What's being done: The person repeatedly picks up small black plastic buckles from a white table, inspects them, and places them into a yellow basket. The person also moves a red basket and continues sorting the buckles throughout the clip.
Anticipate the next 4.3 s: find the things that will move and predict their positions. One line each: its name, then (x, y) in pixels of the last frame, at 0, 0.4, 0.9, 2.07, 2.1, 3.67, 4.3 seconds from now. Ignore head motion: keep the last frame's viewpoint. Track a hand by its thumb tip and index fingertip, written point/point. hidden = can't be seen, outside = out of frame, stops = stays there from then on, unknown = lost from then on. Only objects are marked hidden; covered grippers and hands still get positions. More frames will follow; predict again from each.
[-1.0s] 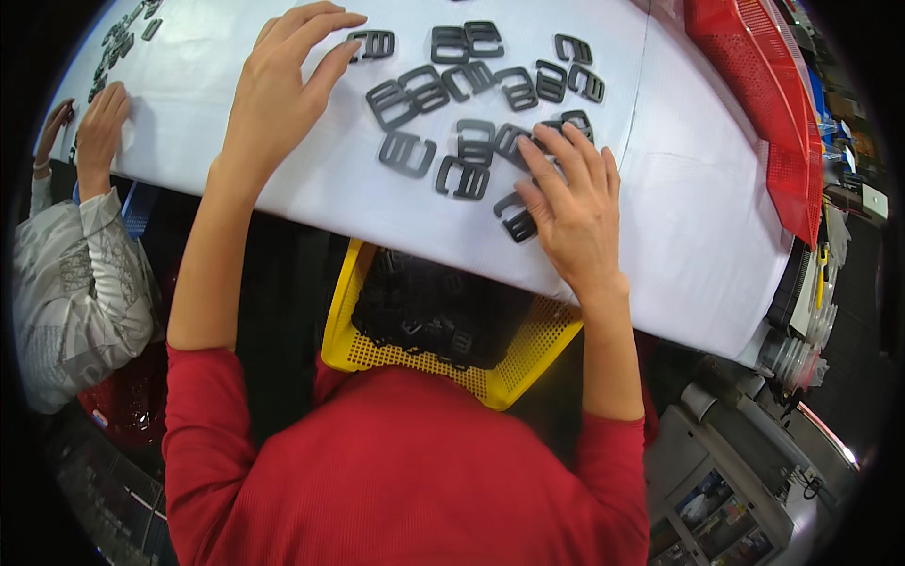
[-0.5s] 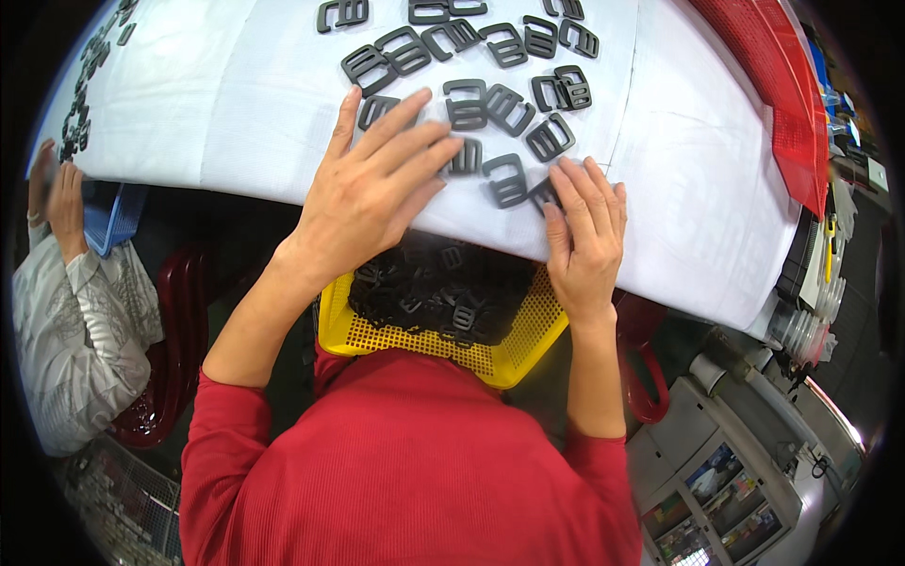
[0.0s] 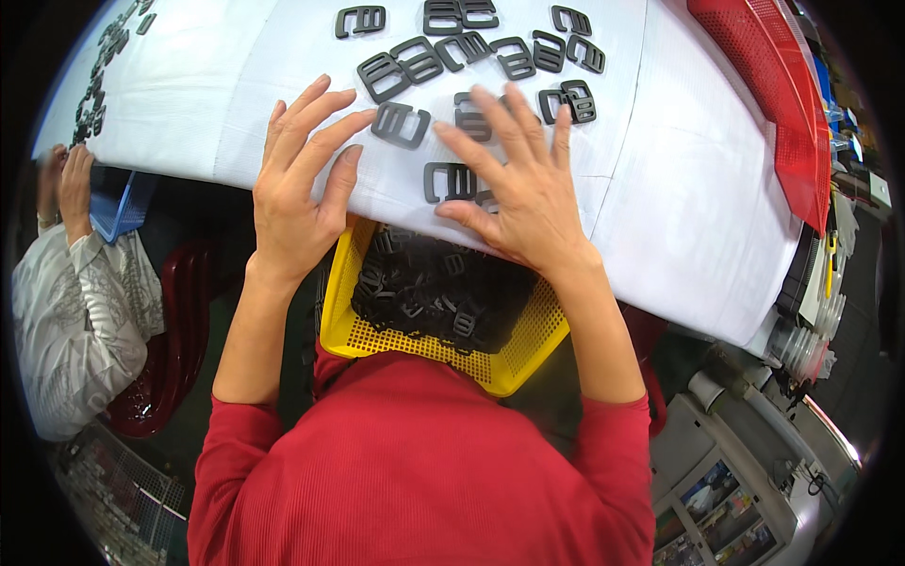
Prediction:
black plastic buckle: (489, 202) (496, 236) hidden hidden hidden hidden hidden
small bunch of black buckles: (484, 57) (484, 57) (484, 57) (454, 82) (453, 112) hidden hidden
left hand: (341, 149)/(368, 115) (347, 158)/(374, 124) (380, 142)/(391, 100) (450, 66)/(464, 21) (446, 87)/(461, 41) (358, 3)/outside (370, 21)/outside
right hand: (439, 209)/(443, 135) (488, 193)/(486, 151) (451, 221)/(447, 170) (465, 88)/(470, 36) (465, 112)/(469, 57) (858, 246)/(842, 181) unknown

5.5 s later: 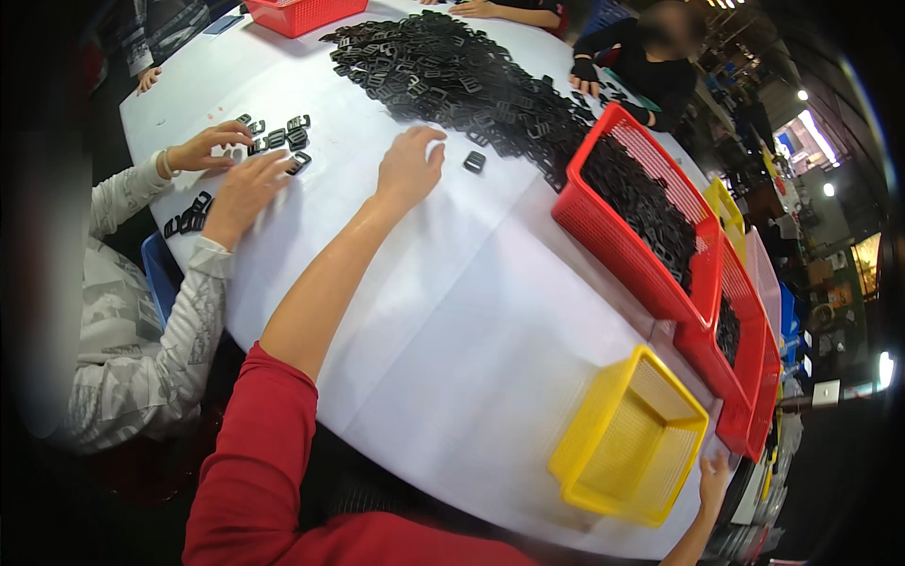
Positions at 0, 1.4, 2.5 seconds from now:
heap of black buckles: hidden (452, 115) (499, 259)
left hand: (436, 148)/(436, 138) (396, 73)/(390, 69) (480, 229)/(474, 201)
right hand: (707, 455)/(718, 440) (517, 146)/(548, 144) (503, 221)/(506, 209)

